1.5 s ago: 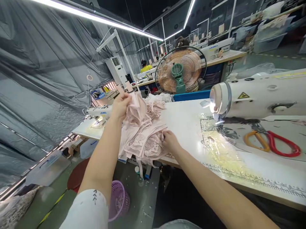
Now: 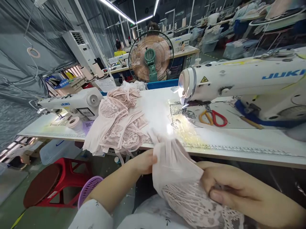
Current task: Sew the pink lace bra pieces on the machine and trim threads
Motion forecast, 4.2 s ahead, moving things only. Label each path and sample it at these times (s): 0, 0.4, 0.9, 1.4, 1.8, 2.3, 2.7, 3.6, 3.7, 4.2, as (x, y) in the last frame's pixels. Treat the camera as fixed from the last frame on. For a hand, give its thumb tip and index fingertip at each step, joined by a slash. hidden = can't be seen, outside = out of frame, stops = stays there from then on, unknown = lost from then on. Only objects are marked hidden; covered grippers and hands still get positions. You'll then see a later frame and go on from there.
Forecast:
pink lace bra piece: (186, 184) (200, 174) (188, 163) (186, 164) (182, 166) (182, 157) (178, 155) (173, 147) stops
small flat gray metal tool: (218, 187) (223, 177) (227, 169) (229, 164) (175, 139) (199, 124) (173, 127) (160, 118) stops
left hand: (155, 157)/(177, 158) (166, 114)/(169, 113) (167, 130)/(169, 126) (165, 143)/(166, 129) (162, 137)/(163, 127) (161, 135)/(162, 123) stops
right hand: (209, 192)/(217, 204) (216, 162)/(217, 168) (191, 147)/(200, 157) (225, 156)/(225, 164) (175, 141)/(173, 141) (195, 123)/(202, 130) (172, 129)/(176, 131) (164, 120)/(163, 123) (164, 121)/(164, 124) (166, 120)/(166, 125)

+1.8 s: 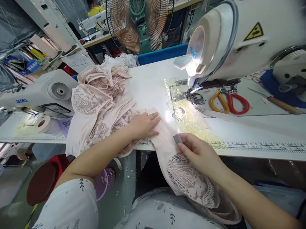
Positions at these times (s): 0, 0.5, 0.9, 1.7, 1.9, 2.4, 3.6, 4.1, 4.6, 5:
pink lace bra piece: (185, 172) (185, 159) (180, 157) (173, 148) stops
small flat gray metal tool: (177, 139) (216, 119) (174, 121) (155, 107) (156, 107) (158, 108) (158, 110) (166, 115) (160, 112) (168, 118)
left hand: (159, 134)/(160, 119) (158, 131)/(158, 113) (157, 130)/(158, 113) (157, 129)/(156, 114) (158, 128)/(156, 115) (158, 129)/(157, 114) (157, 129)/(156, 114) (158, 130)/(157, 114) (157, 135)/(161, 122) (158, 135)/(165, 121)
right hand: (177, 144)/(174, 140) (211, 120)/(218, 127) (173, 123)/(178, 127) (160, 109)/(159, 113) (161, 111)/(160, 114) (163, 110)/(163, 115) (164, 113)/(163, 117) (170, 117)/(171, 122) (164, 116)/(165, 120) (174, 121)/(173, 125)

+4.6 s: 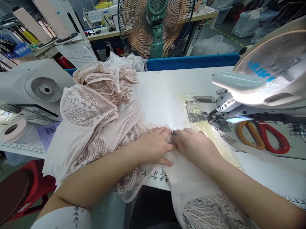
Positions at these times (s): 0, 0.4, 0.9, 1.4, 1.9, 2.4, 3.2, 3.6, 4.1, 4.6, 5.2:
pink lace bra piece: (197, 194) (198, 196) (198, 195) (200, 198) (200, 204) (200, 203) (202, 203) (202, 203) (200, 203) (204, 205) (205, 208)
small flat gray metal tool: (175, 133) (186, 143) (176, 135) (186, 143) (193, 155) (214, 182) (177, 138) (189, 150) (176, 139) (191, 149) (194, 152)
left hand: (172, 165)/(175, 146) (173, 166)/(181, 146) (172, 166)/(179, 147) (172, 166)/(182, 147) (171, 166)/(180, 146) (169, 153)/(175, 140) (183, 186)/(181, 155) (181, 184)/(186, 154) (181, 184)/(182, 156) (181, 184)/(187, 153) (180, 183)/(187, 154)
right hand: (181, 139)/(182, 145) (196, 149)/(192, 153) (183, 142)/(182, 146) (194, 149)/(190, 153) (204, 160)/(201, 167) (218, 191)/(205, 183) (184, 145)/(184, 150) (203, 160)/(196, 162) (186, 149)/(185, 152) (202, 158)/(195, 158) (209, 165)/(200, 164)

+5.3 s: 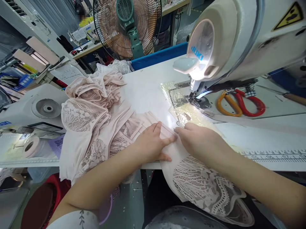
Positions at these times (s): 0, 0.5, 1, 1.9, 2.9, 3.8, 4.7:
pink lace bra piece: (194, 177) (193, 178) (192, 176) (192, 176) (193, 176) (194, 174) (180, 162)
small flat gray metal tool: (175, 130) (179, 135) (200, 159) (175, 135) (189, 142) (204, 149) (175, 129)
left hand: (171, 162)/(175, 136) (172, 162)/(175, 137) (184, 157)/(175, 138) (184, 166)/(184, 145) (184, 166)/(185, 144) (183, 164)/(184, 144) (165, 143)/(176, 136)
right hand: (187, 137)/(182, 139) (195, 143)/(187, 145) (205, 164)/(199, 166) (187, 143)/(187, 146) (207, 151)/(200, 153) (223, 161)/(222, 167) (182, 132)/(179, 134)

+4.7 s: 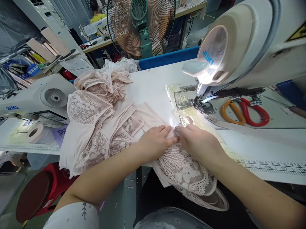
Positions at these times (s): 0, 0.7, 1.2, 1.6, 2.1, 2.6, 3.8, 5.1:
pink lace bra piece: (178, 162) (179, 162) (179, 163) (179, 163) (179, 164) (180, 165) (173, 151) (172, 154)
small flat gray metal tool: (176, 130) (182, 133) (176, 130) (182, 135) (178, 131) (179, 129) hidden (179, 131)
left hand: (165, 143)/(177, 138) (165, 145)/(178, 138) (166, 146)/(176, 139) (165, 146)/(179, 138) (167, 146)/(179, 138) (167, 146)/(180, 138) (167, 136)/(173, 129) (183, 165)/(180, 143)
right hand: (183, 134)/(180, 135) (191, 140)/(187, 142) (184, 136)/(183, 139) (196, 144)/(191, 147) (190, 137)/(186, 141) (189, 136)/(187, 140) unknown

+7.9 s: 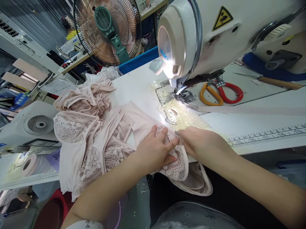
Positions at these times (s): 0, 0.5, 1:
small flat gray metal tool: (177, 132) (192, 143) (196, 144)
left hand: (177, 159)/(177, 138) (177, 159)/(177, 139) (182, 170)/(186, 145)
right hand: (185, 138)/(184, 142) (198, 149)/(203, 158) (202, 148)/(208, 157)

